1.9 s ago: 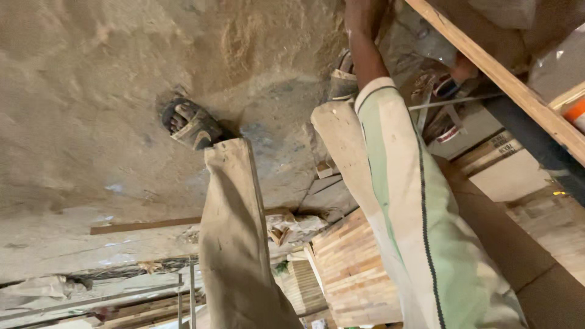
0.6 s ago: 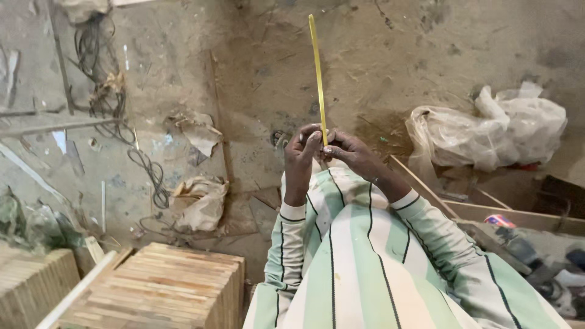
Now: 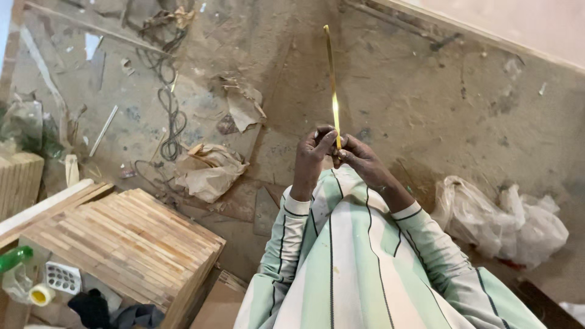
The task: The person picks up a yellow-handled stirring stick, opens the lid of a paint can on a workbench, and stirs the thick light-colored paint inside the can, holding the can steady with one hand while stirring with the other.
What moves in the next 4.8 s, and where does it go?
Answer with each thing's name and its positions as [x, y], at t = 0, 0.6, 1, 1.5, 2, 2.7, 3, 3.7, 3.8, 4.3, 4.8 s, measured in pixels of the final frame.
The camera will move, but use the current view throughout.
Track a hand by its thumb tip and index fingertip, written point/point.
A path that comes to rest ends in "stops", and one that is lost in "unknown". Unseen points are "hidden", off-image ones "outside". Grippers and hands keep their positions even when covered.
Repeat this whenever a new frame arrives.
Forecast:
thin yellow stirring stick: [333, 90] [250, 41] outside outside outside outside outside outside outside outside outside
left hand: [330, 134]/[335, 133] [259, 75]/[262, 76] outside outside outside outside outside outside outside outside outside
right hand: [341, 151]/[335, 149] [268, 91]/[265, 96] outside outside outside outside outside outside outside outside outside

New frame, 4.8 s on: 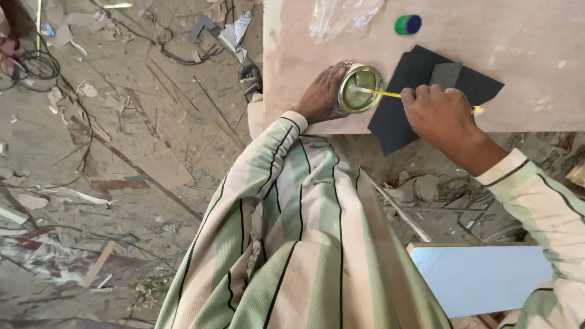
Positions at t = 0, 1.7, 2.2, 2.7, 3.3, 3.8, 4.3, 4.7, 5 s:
thin yellow stirring stick: [410, 98] [393, 107] [386, 108] [367, 135] [387, 116] [387, 107] [362, 131] [367, 130] [389, 120]
white paint can with gold rim: [359, 89] [361, 98] [357, 96] [363, 101] [364, 96] stops
left hand: [360, 108]/[357, 53] [359, 122]/[360, 64] [361, 120]/[360, 62] [360, 128]/[360, 74] [364, 119]/[364, 63] [363, 121]/[365, 63] [361, 124]/[360, 69] [361, 120]/[361, 64] [365, 121]/[363, 63]
right hand: [412, 101]/[413, 96] [394, 117]/[398, 117] [397, 118]/[398, 115] [365, 137]/[362, 140] [391, 122]/[393, 126] [392, 114]/[397, 116] [361, 130]/[356, 139] [365, 134]/[357, 137] [388, 123]/[388, 122]

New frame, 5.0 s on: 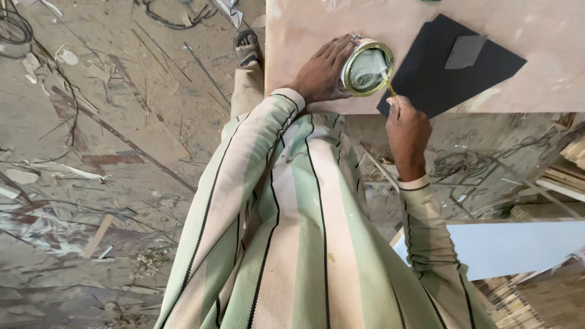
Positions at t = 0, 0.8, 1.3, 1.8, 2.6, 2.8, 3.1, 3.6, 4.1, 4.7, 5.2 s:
thin yellow stirring stick: [393, 95] [414, 89] [398, 78] [376, 98] [391, 88] [404, 75] [415, 62] [417, 47] [434, 11] outside [519, 81]
white paint can with gold rim: [366, 68] [367, 66] [367, 68] [367, 69] [366, 66] [368, 65] [367, 65] [368, 56] [383, 38] outside [399, 47]
left hand: [367, 96]/[369, 26] [370, 91]/[374, 23] [366, 95]/[378, 25] [364, 95]/[374, 29] [353, 90]/[378, 22] [355, 89]/[382, 19] [359, 89]/[384, 21] [359, 85]/[380, 13] [364, 63]/outside outside [354, 15]/outside
right hand: [392, 98]/[391, 98] [413, 92]/[412, 86] [400, 85]/[403, 83] [375, 101]/[374, 103] [389, 93]/[391, 93] [403, 79]/[410, 81] [421, 46]/[430, 47] [401, 78]/[427, 56] [352, 58]/[421, 21] [416, 18]/outside [417, 130]/[437, 117]

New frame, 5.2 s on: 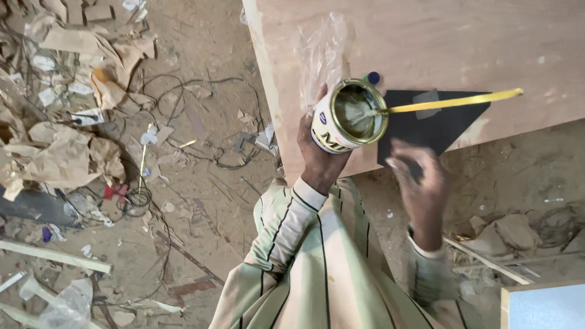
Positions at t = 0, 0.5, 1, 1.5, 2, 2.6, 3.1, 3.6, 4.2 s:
thin yellow stirring stick: [437, 104] [404, 155] [393, 157] [413, 171] [404, 163] [429, 141] [409, 134] [398, 130] [410, 153]
white paint can with gold rim: [348, 117] [357, 153] [355, 150] [361, 158] [354, 154] [358, 153] [377, 148] [351, 127] [353, 165]
left hand: [309, 110]/[328, 84] [330, 141]/[345, 128] [322, 137]/[340, 116] [325, 139]/[354, 119] [317, 138]/[348, 116] [325, 134]/[351, 114] [351, 131]/[366, 119] [318, 125]/[333, 106] [324, 146]/[348, 125]
right hand: [389, 160]/[401, 148] [415, 158]/[426, 158] [401, 158]/[400, 158] [425, 174]/[426, 173] [413, 165]/[413, 166] [413, 142]/[408, 131] [396, 136]/[391, 131] [401, 128]/[399, 133] [403, 164]/[400, 159]

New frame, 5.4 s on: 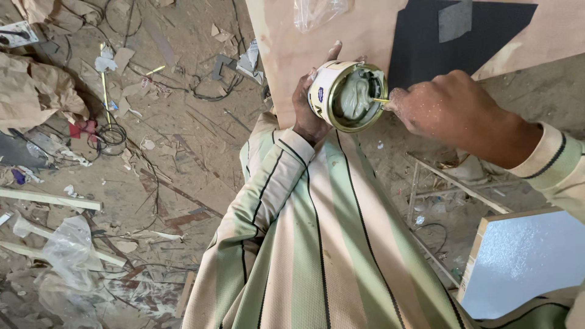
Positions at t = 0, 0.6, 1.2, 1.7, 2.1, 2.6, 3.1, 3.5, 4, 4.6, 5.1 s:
thin yellow stirring stick: [398, 103] [385, 109] [390, 87] [408, 95] [426, 57] [408, 88] [396, 90] [394, 109] [423, 95] [385, 119] [390, 100]
white paint can with gold rim: [347, 95] [350, 89] [348, 93] [360, 95] [364, 88] [354, 71] [343, 79] [349, 88] [356, 94] [350, 92] [350, 102]
left hand: [312, 71]/[342, 44] [309, 70]/[337, 49] [315, 68]/[336, 45] [327, 65]/[354, 59] [330, 59]/[360, 46] [313, 58]/[339, 36] [307, 62]/[329, 35] [312, 61]/[339, 49] [328, 70]/[346, 52] [311, 70]/[337, 53] [320, 78]/[341, 61]
right hand: [404, 106]/[408, 101] [388, 113]/[387, 129] [397, 95]/[405, 91] [429, 95]/[426, 87] [460, 56]/[458, 46] [419, 97]/[429, 95] [398, 96]/[411, 97] [408, 118]/[404, 118] [415, 95]/[414, 83] [391, 127]/[390, 125] [410, 111]/[410, 107]

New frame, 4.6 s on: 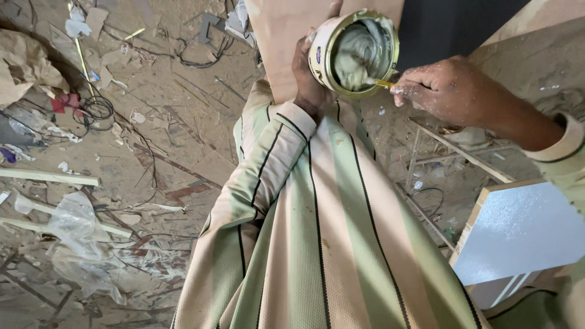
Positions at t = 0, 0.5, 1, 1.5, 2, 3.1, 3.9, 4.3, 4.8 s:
thin yellow stirring stick: [393, 86] [400, 64] [382, 85] [398, 71] [392, 64] [487, 67] [433, 63] [394, 57] [434, 87]
white paint can with gold rim: [354, 55] [353, 66] [348, 58] [352, 64] [343, 45] [345, 33] [348, 32] stops
left hand: [309, 29]/[339, 6] [320, 39]/[343, 17] [304, 36]/[335, 3] [315, 39]/[342, 8] [298, 31]/outside [298, 23]/outside [301, 17]/outside [306, 15]/outside [306, 13]/outside
right hand: [399, 95]/[398, 93] [422, 77]/[423, 73] [382, 91]/[381, 98] [410, 84]/[420, 87] [392, 72]/[395, 79] [506, 83]/[503, 82] [445, 79]/[446, 76] [398, 65]/[408, 66] [449, 97]/[452, 87]

